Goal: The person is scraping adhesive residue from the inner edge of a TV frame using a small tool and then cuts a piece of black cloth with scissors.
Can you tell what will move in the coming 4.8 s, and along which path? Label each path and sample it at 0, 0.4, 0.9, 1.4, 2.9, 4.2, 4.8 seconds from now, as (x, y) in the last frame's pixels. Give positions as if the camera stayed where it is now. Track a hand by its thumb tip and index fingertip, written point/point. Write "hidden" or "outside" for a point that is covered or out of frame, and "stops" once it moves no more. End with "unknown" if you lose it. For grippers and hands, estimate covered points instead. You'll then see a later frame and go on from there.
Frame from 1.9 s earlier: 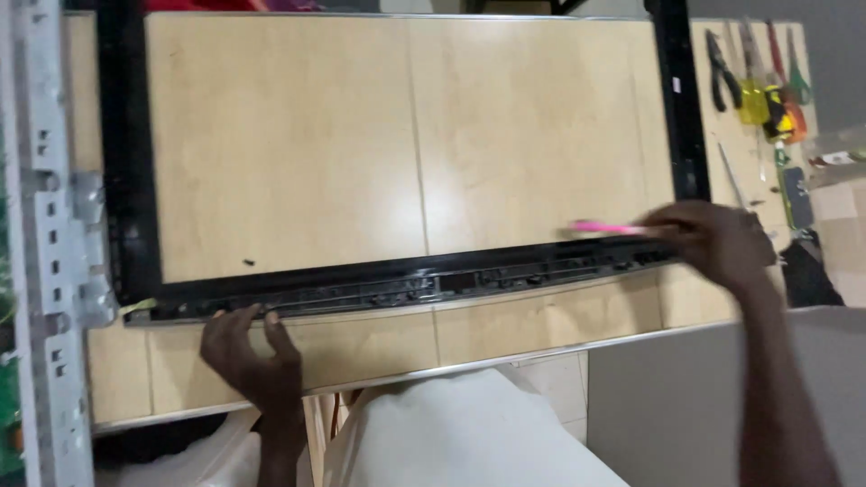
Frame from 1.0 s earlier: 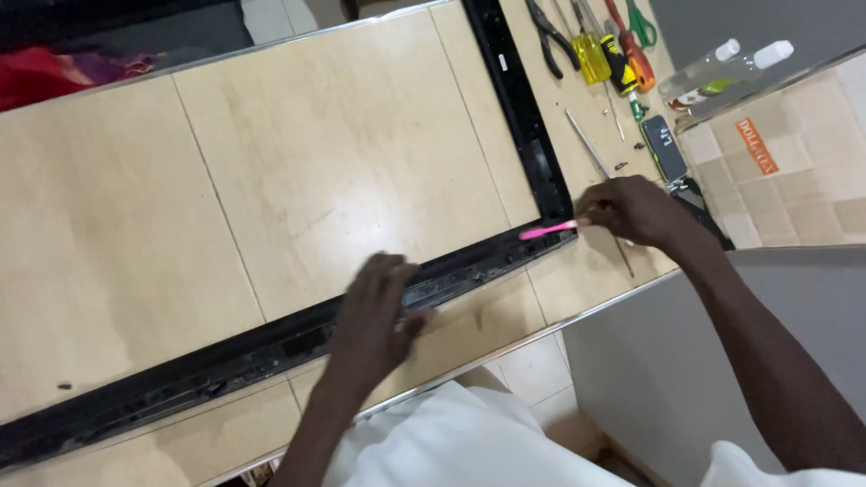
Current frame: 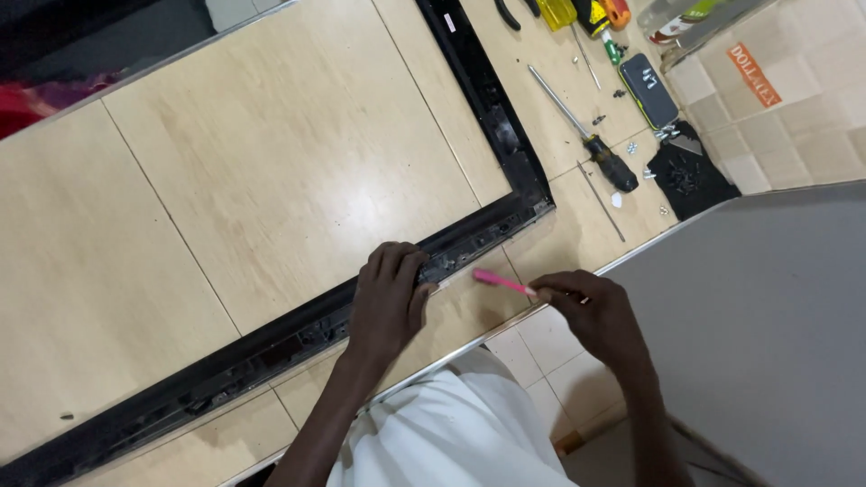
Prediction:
pink toothbrush: (522, 288) (582, 248) (562, 238) stops
thin metal scraping tool: (601, 202) (601, 202) (598, 190) (598, 217) (568, 200) (550, 220) (552, 218)
right hand: (538, 288)/(532, 277) (590, 261)/(595, 255) (605, 202)/(608, 200) (603, 215)/(594, 211) (561, 200)/(549, 202) (534, 226)/(532, 221) (540, 218)/(537, 215)

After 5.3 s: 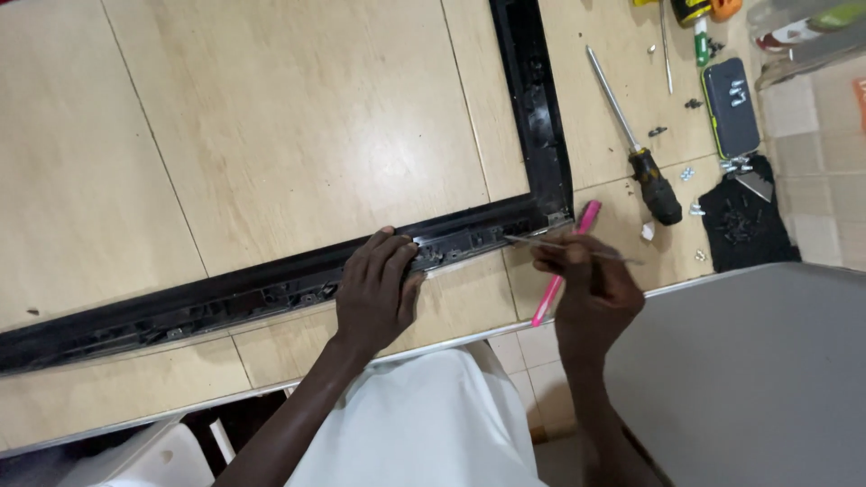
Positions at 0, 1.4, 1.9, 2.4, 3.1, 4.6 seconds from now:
thin metal scraping tool: (571, 249) (563, 234) (573, 226) (606, 216) (561, 221) hidden
right hand: (576, 243)/(570, 239) (547, 231)/(556, 229) (556, 225)/(564, 223) (606, 215)/(614, 211) (542, 224)/(553, 219) (457, 176)/(482, 152)

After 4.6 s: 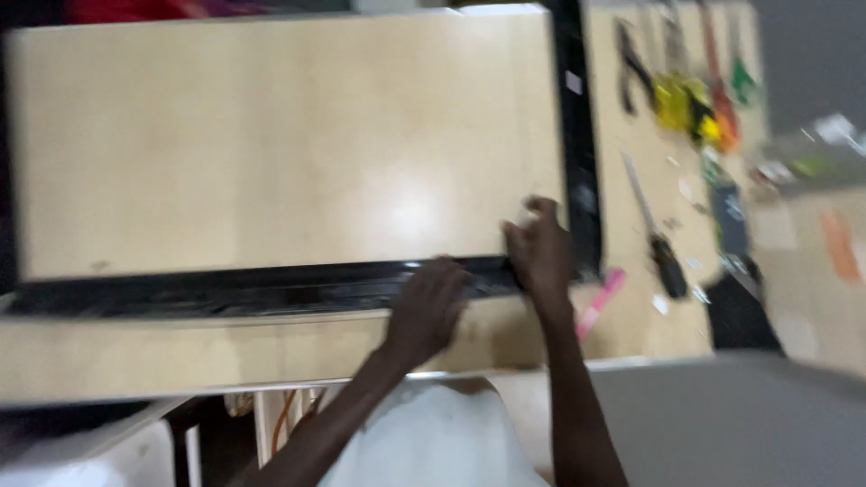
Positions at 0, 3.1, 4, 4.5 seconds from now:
large ragged black cloth: hidden (6, 461) outside (233, 305)
left hand: (471, 300)/(470, 275) (9, 479)/outside outside (123, 309)/(129, 237)
right hand: (509, 223)/(532, 209) (415, 227)/(431, 221) (203, 296)/(216, 285) (406, 232)/(418, 223)

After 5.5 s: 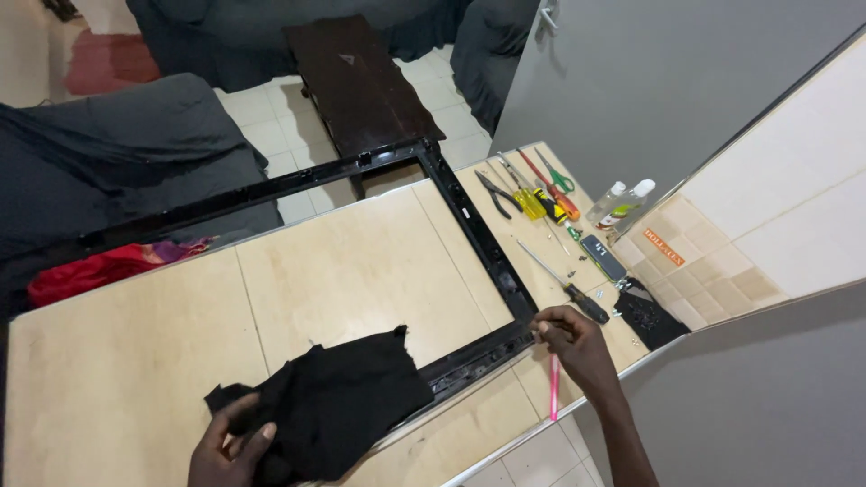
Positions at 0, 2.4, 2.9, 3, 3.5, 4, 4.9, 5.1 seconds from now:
large ragged black cloth: (332, 403) hidden hidden hidden (326, 400) (331, 400) (313, 401) (310, 403)
green-handled scissors: (556, 176) (556, 173) (567, 149) (554, 163) (387, 394) (421, 403) (417, 391) (418, 399)
right hand: (542, 324)/(533, 321) (562, 193)/(564, 187) (573, 167)/(579, 161) (561, 185)/(572, 185) (401, 414)/(415, 412) (415, 429)/(420, 423) (406, 423)/(403, 387) (414, 418)/(401, 402)

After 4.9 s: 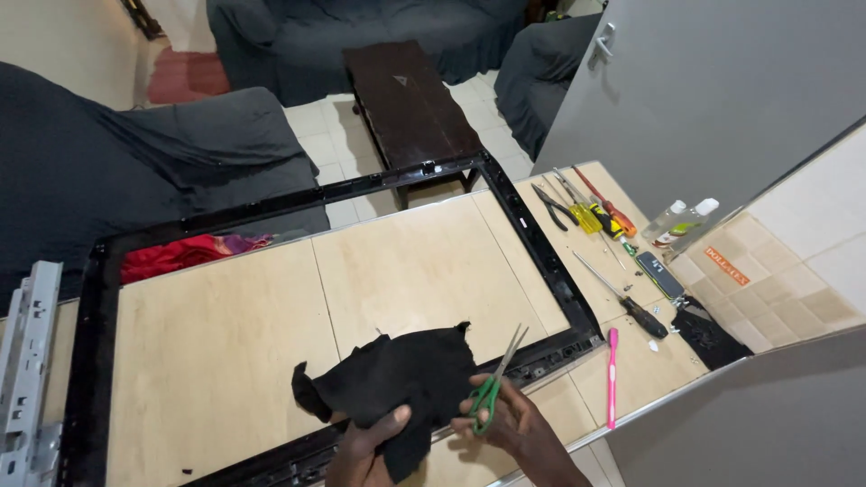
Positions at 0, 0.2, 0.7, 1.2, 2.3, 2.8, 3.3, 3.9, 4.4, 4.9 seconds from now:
large ragged black cloth: (392, 383) (397, 381) (363, 320) (367, 371) (325, 390) (314, 375) (321, 384) (317, 377) (321, 388) (318, 391)
green-handled scissors: (494, 380) (494, 388) (462, 422) (438, 462) (425, 318) (463, 332) (444, 395) (442, 448) (428, 458) (425, 462)
left hand: (402, 399)/(394, 371) (401, 365)/(406, 342) (331, 341)/(368, 326) (382, 420)/(377, 382) (303, 437)/(295, 396) (263, 447)/(246, 411) (382, 437)/(416, 430) (400, 418)/(398, 427) (398, 441)/(402, 425) (405, 428)/(408, 440)
right hand: (481, 411)/(471, 381) (490, 407)/(469, 395) (463, 448)/(442, 429) (440, 482)/(420, 483) (396, 318)/(419, 314) (415, 346)/(436, 336) (403, 408)/(425, 404) (429, 478)/(427, 468) (427, 485)/(421, 482) (428, 478)/outside

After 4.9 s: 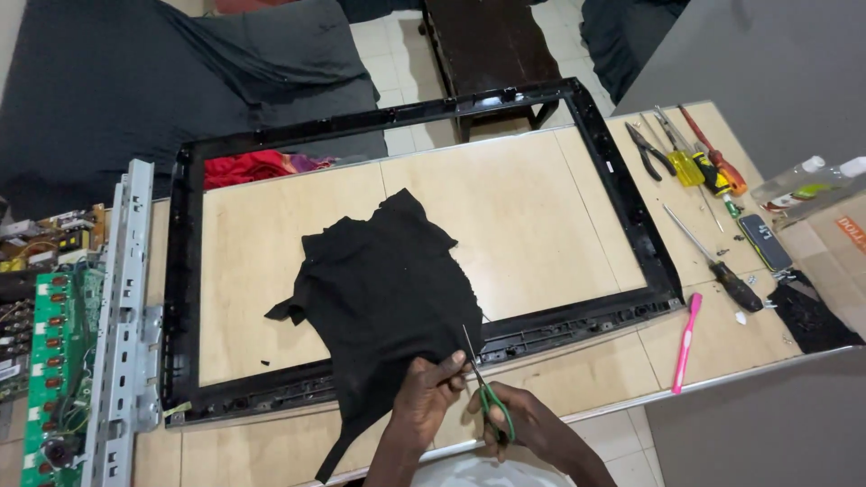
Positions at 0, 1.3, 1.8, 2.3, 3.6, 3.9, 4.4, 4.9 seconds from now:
green-handled scissors: (483, 388) (473, 368) (501, 333) (502, 405) (483, 378) stops
left hand: (463, 354)/(465, 366) (451, 354)/(455, 372) (454, 358)/(450, 365) (451, 352)/(447, 350) (454, 344)/(456, 343) (452, 344)/(452, 349) (452, 344)/(467, 339) (456, 349)/(459, 342)
right hand: (487, 403)/(470, 415) (488, 377)/(463, 397) (521, 349)/(485, 367) (508, 417)/(491, 442) (498, 382)/(474, 405) (496, 383)/(473, 408) (498, 386)/(473, 407) (500, 390)/(473, 413)

